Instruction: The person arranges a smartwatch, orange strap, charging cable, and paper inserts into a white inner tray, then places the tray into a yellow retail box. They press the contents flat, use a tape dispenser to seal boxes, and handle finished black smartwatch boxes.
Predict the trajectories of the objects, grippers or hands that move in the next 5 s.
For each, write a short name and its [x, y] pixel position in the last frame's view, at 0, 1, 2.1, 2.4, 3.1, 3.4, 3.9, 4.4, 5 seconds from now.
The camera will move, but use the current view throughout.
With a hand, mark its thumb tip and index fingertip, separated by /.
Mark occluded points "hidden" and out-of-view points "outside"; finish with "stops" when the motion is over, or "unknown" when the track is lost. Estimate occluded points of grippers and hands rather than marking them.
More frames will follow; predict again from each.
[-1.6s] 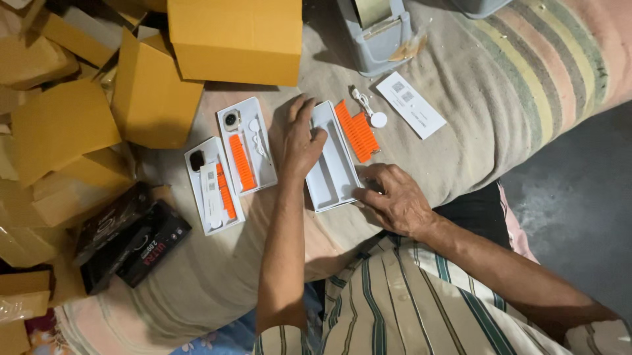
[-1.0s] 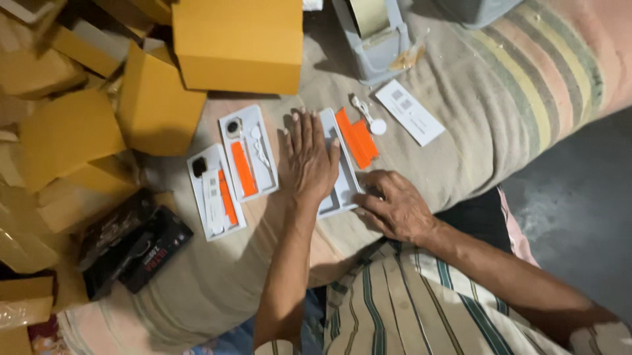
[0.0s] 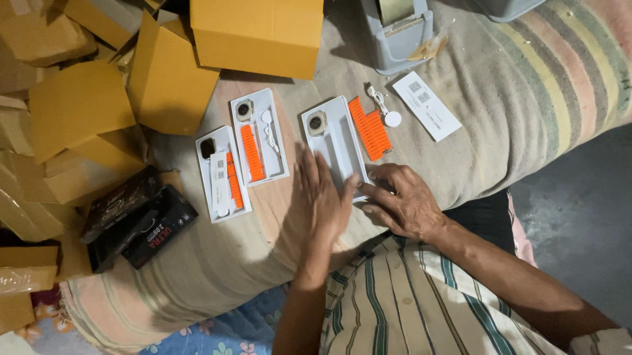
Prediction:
left hand: [357, 173]/[313, 148] [362, 150]/[321, 118] [364, 142]/[322, 109] [361, 148]/[313, 120] [407, 246]/[402, 236] [420, 206]/[412, 208] [421, 205]/[407, 207] [388, 219]/[370, 208] [349, 189]/[310, 168]
right hand: [367, 210]/[362, 187] [376, 217]/[371, 190] [374, 224]/[361, 194] [376, 228]/[363, 197] [428, 225]/[435, 224] [446, 207]/[455, 205] [425, 201]/[426, 198] [468, 200]/[462, 175] [434, 231]/[464, 196]

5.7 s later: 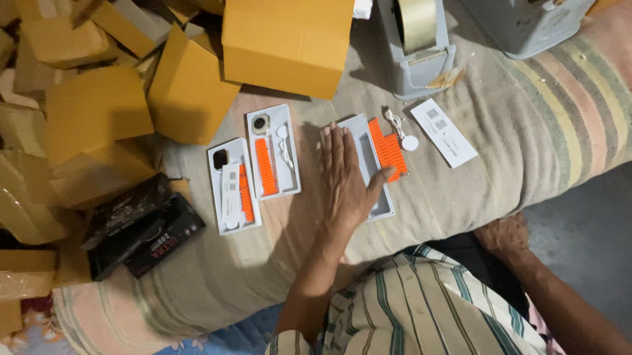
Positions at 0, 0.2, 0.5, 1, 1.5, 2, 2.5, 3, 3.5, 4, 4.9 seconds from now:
left hand: [392, 167]/[342, 128] [393, 156]/[343, 121] [392, 155]/[343, 120] [472, 257]/[453, 253] [471, 210]/[450, 220] [471, 208]/[455, 214] [473, 202]/[453, 217] [466, 211]/[451, 216] [464, 212]/[459, 208] [460, 212]/[452, 215] [416, 69]/[402, 36]
right hand: [459, 211]/[463, 184] [461, 211]/[467, 187] [459, 201]/[460, 176] [596, 184]/[599, 184] [493, 118]/[492, 107] [461, 108]/[462, 97] [489, 32]/[491, 28] [428, 31]/[438, 30] [432, 23]/[441, 21] [432, 31]/[458, 13] [441, 35]/[461, 25]

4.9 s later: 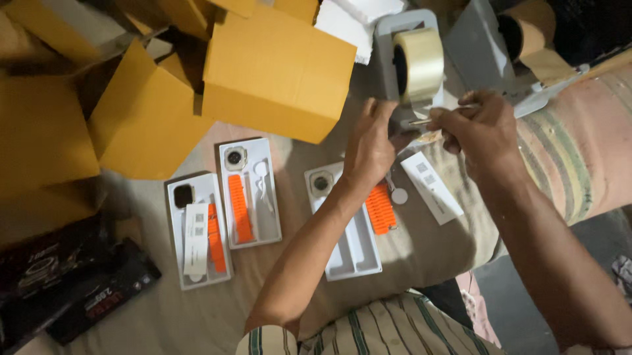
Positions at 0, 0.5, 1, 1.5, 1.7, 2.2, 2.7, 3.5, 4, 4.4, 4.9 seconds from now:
piece of clear tape: [423, 114] [421, 139] [417, 153] [420, 152] [419, 148] [430, 149] [430, 155] [393, 263] [352, 281] [345, 261] [331, 242]
left hand: [408, 134]/[399, 103] [406, 139]/[403, 110] [392, 143]/[389, 136] [399, 144]/[417, 139] [396, 141]/[414, 139] [432, 135]/[430, 142] [436, 136]/[424, 140] [376, 267]/[374, 250] [344, 296]/[347, 276] [326, 293]/[303, 272] [324, 257]/[318, 243]
right hand: [436, 111]/[452, 101] [435, 134]/[461, 124] [432, 149]/[458, 141] [436, 150]/[459, 139] [440, 147]/[463, 136] [433, 153]/[455, 146] [435, 161]/[453, 147] [428, 262]/[412, 263] [369, 285]/[359, 276] [359, 258]/[358, 257] [344, 236]/[351, 235]

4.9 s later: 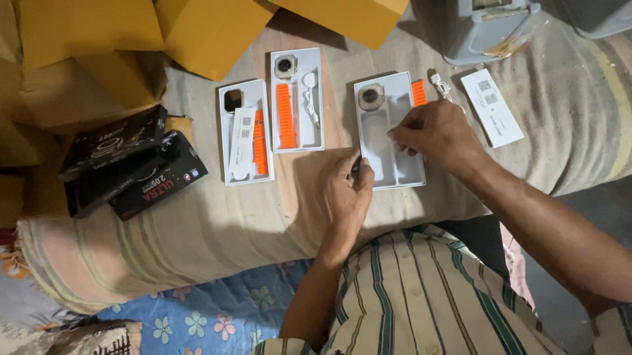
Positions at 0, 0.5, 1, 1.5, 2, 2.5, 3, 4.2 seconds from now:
piece of clear tape: [378, 141] [370, 138] [370, 131] [367, 130] [370, 125] [366, 123] [365, 121] hidden
left hand: [367, 160]/[362, 149] [363, 168]/[357, 153] [377, 179]/[363, 132] [382, 178]/[358, 136] [377, 175]/[358, 130] [381, 179]/[357, 134] [376, 170]/[355, 125] [377, 165]/[355, 148]
right hand: [393, 132]/[400, 136] [381, 132]/[391, 137] [378, 132]/[387, 135] [372, 138]/[383, 130] [376, 136]/[382, 108] [373, 133]/[375, 108] [370, 135]/[373, 106] [385, 135]/[388, 129]

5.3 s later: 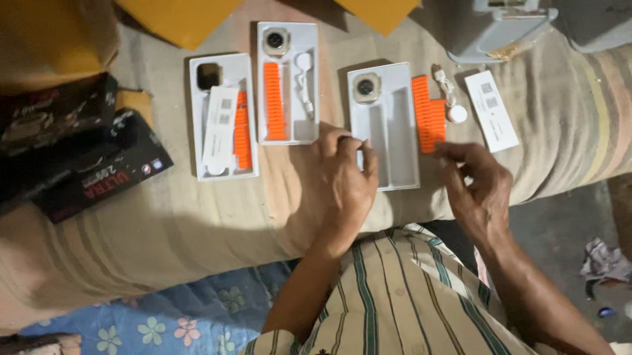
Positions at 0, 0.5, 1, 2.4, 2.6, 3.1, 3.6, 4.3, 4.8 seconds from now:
white inner tray with smartwatch: [383, 126] [377, 132] [378, 135] [381, 146] [376, 147] [375, 149] [373, 149] stops
left hand: [365, 145]/[359, 146] [365, 153]/[359, 148] [375, 155]/[360, 145] [373, 156]/[351, 120] [367, 168]/[340, 135] [368, 183]/[342, 147] [380, 178]/[377, 143] [373, 161]/[379, 156] [373, 169]/[374, 166]
right hand: [445, 162]/[440, 150] [406, 182]/[420, 158] [403, 177]/[418, 158] [414, 179]/[417, 163] [413, 178]/[421, 158] [399, 170]/[407, 163] [397, 169]/[404, 162] [398, 172]/[405, 163] [399, 177]/[404, 162]

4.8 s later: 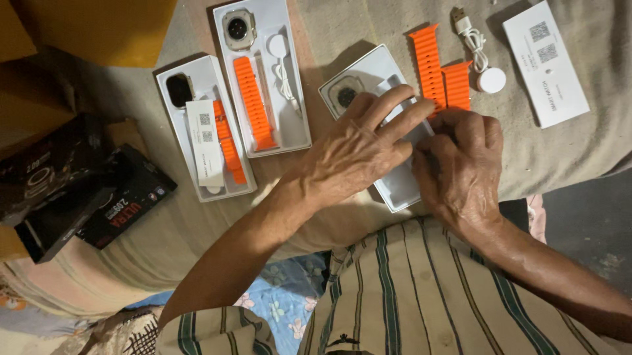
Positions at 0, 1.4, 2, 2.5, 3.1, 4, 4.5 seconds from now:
left hand: [387, 150]/[387, 147] [381, 143]/[376, 134] [381, 139]/[376, 140] [369, 144]/[366, 154] [348, 151]/[358, 153] [328, 164]/[324, 161] [382, 155]/[369, 162]
right hand: [419, 160]/[423, 142] [413, 159]/[421, 147] [412, 161]/[422, 148] [407, 163]/[411, 146] [400, 171]/[398, 153] [391, 172]/[403, 160] [390, 171]/[404, 161]

